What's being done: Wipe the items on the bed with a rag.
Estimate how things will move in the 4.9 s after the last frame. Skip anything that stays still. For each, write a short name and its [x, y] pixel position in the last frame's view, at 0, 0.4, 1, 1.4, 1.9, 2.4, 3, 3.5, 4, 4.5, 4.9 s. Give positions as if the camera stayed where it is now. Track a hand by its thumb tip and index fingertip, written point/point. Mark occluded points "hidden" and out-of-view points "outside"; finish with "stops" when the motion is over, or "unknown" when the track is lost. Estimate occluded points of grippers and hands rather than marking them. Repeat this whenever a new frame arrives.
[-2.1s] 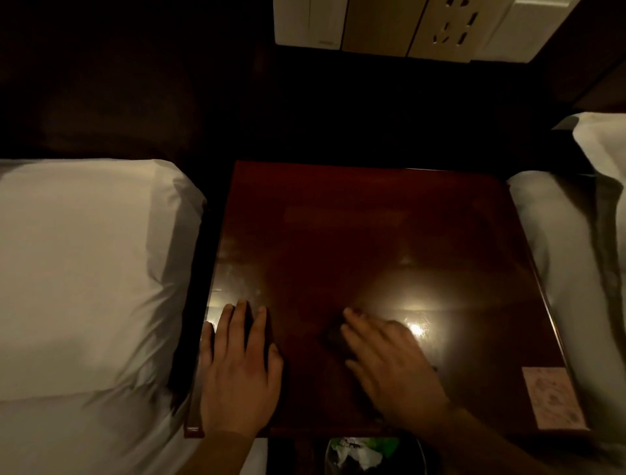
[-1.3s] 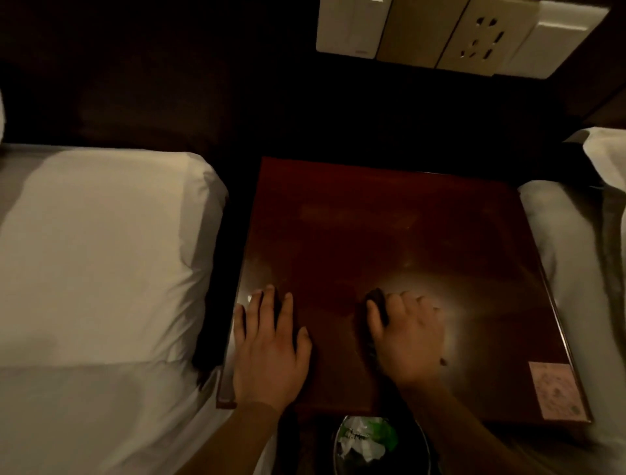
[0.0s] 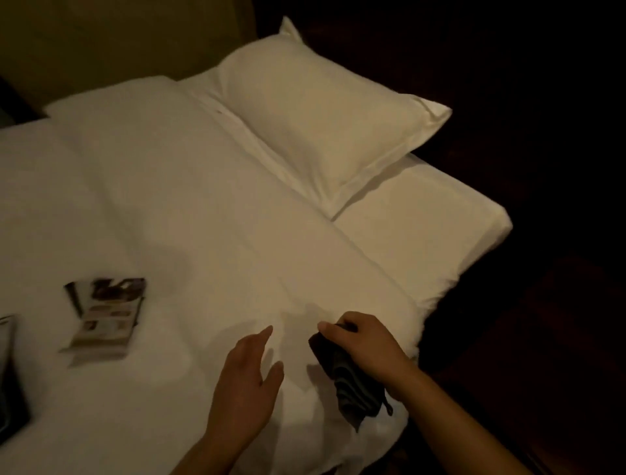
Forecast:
dark striped rag: [350, 380] [191, 370] [120, 356] [148, 323] [125, 322] [74, 313] [88, 301] [62, 338] [119, 300] [60, 323] [112, 329]
acrylic advertising stand marked 39: [108, 315] [108, 315] [108, 315] [108, 315] [90, 319] [71, 345] [63, 325] [89, 316] [93, 338] [93, 370] [80, 352]
left hand: [278, 358]/[270, 322] [127, 373]/[109, 336] [81, 360]/[64, 331] [93, 325]/[83, 317] [78, 334]/[85, 330] [63, 347]/[66, 339] [50, 342]/[57, 328] [57, 329]/[71, 321] [64, 341]/[65, 322] [71, 351]/[77, 329] [49, 358]/[40, 333]
right hand: [319, 320]/[340, 344] [158, 311]/[191, 333] [87, 318]/[116, 328] [126, 307]/[143, 297] [108, 303]/[125, 295] [80, 298]/[76, 282] [83, 303]/[99, 279] [45, 344]/[48, 318] [116, 300]/[115, 285] [54, 328]/[60, 297] [93, 313]/[110, 306]

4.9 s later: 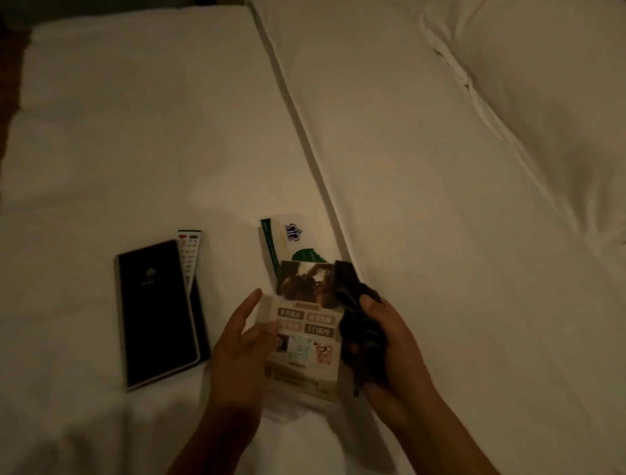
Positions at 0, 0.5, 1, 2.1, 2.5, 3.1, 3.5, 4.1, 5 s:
dark striped rag: [362, 328] [368, 303] [319, 336] [356, 349] [367, 345] [327, 329] [334, 315] [360, 324] [288, 344]
acrylic advertising stand marked 39: [306, 331] [290, 375] [277, 371] [260, 344] [269, 340] [293, 380] [309, 392] [300, 398] [300, 398]
white card with green leaf: [290, 245] [290, 245] [290, 245] [290, 245] [290, 245] [290, 245] [290, 245] [290, 245] [276, 302]
left hand: [271, 322]/[269, 290] [332, 411]/[323, 356] [269, 330]/[310, 335] [236, 308]/[276, 302] [249, 332]/[265, 319] [287, 339]/[302, 334] [308, 386]/[310, 357] [287, 330]/[276, 305] [246, 299]/[272, 298]
right hand: [354, 303]/[348, 288] [367, 290]/[377, 273] [304, 347]/[307, 301] [340, 350]/[354, 324] [350, 347]/[353, 316] [320, 331]/[328, 300] [326, 317]/[333, 286] [355, 318]/[364, 297] [275, 359]/[276, 317]

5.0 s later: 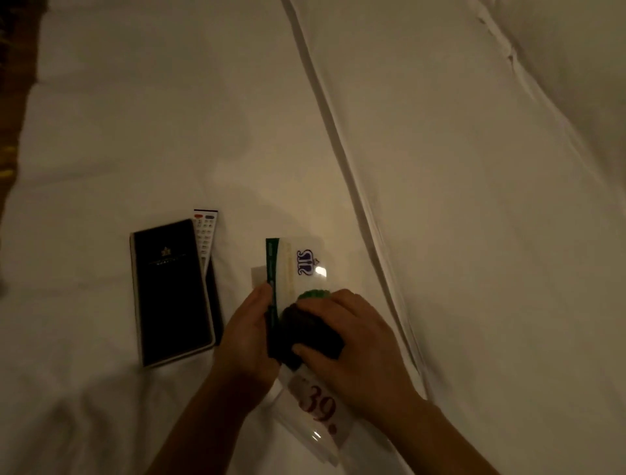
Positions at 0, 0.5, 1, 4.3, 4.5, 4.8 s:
dark striped rag: [308, 333] [315, 307] [351, 260] hidden hidden [390, 337]
white card with green leaf: [296, 289] [287, 347] [297, 360] hidden hidden [336, 326]
left hand: [264, 284]/[290, 283] [256, 302]/[299, 300] [276, 324]/[306, 320] unknown
right hand: [294, 348]/[295, 304] [307, 307]/[315, 275] [337, 260]/[347, 232] unknown

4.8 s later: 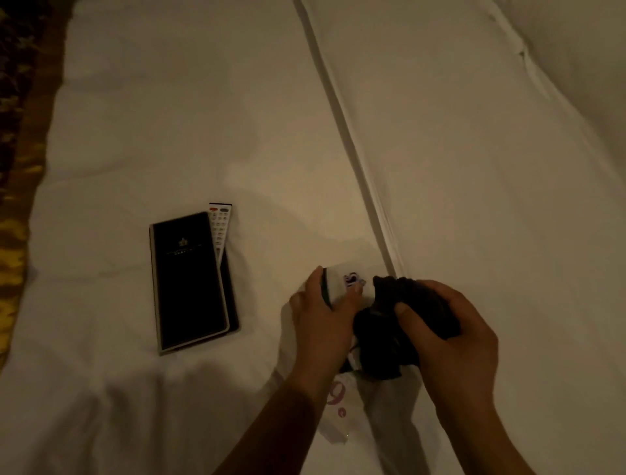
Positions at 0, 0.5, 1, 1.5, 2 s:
dark striped rag: [399, 321] [355, 328] [260, 312] [294, 255] [308, 298]
white card with green leaf: [347, 304] [337, 282] stops
black leather holder with remote: [192, 280] [193, 279] [201, 301] [286, 348] [291, 333]
left hand: [356, 283]/[319, 262] [195, 285]/[169, 286] [215, 311]/[205, 282] [296, 364]/[294, 324] [256, 294]/[293, 305]
right hand: [398, 310]/[412, 286] [343, 329]/[353, 301] [255, 321]/[264, 280] [282, 252]/[293, 220] [296, 302]/[299, 268]

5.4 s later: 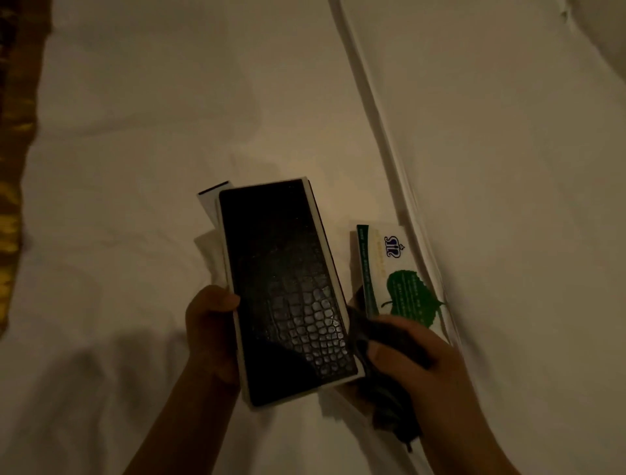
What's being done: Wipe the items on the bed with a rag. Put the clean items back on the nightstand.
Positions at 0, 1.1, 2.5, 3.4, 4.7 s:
dark striped rag: [389, 367] [407, 234] outside hidden outside
black leather holder with remote: [288, 291] [254, 291] [418, 311] outside outside
left hand: [261, 293]/[289, 280] [284, 337]/[265, 249] [519, 398]/[519, 281] outside outside
right hand: [363, 350]/[369, 320] [394, 232]/[403, 206] outside unknown

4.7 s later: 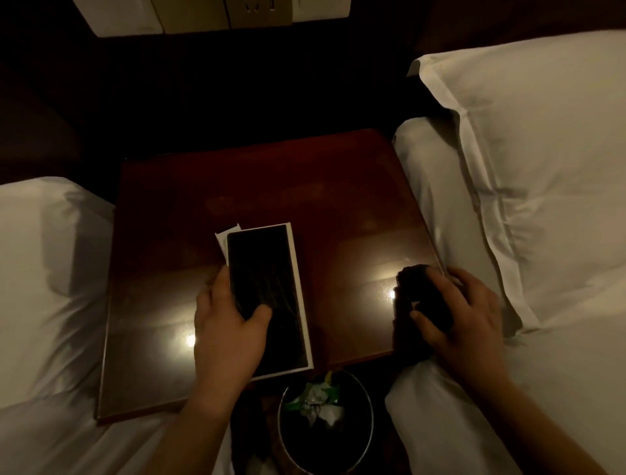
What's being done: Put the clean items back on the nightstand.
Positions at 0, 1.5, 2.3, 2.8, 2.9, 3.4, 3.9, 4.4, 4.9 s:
dark striped rag: [419, 302] [441, 450] hidden hidden hidden hidden hidden hidden hidden
left hand: [266, 301]/[238, 262] outside outside outside outside outside outside unknown
right hand: [416, 320]/[431, 273] outside/[249, 427] outside outside outside outside outside outside outside

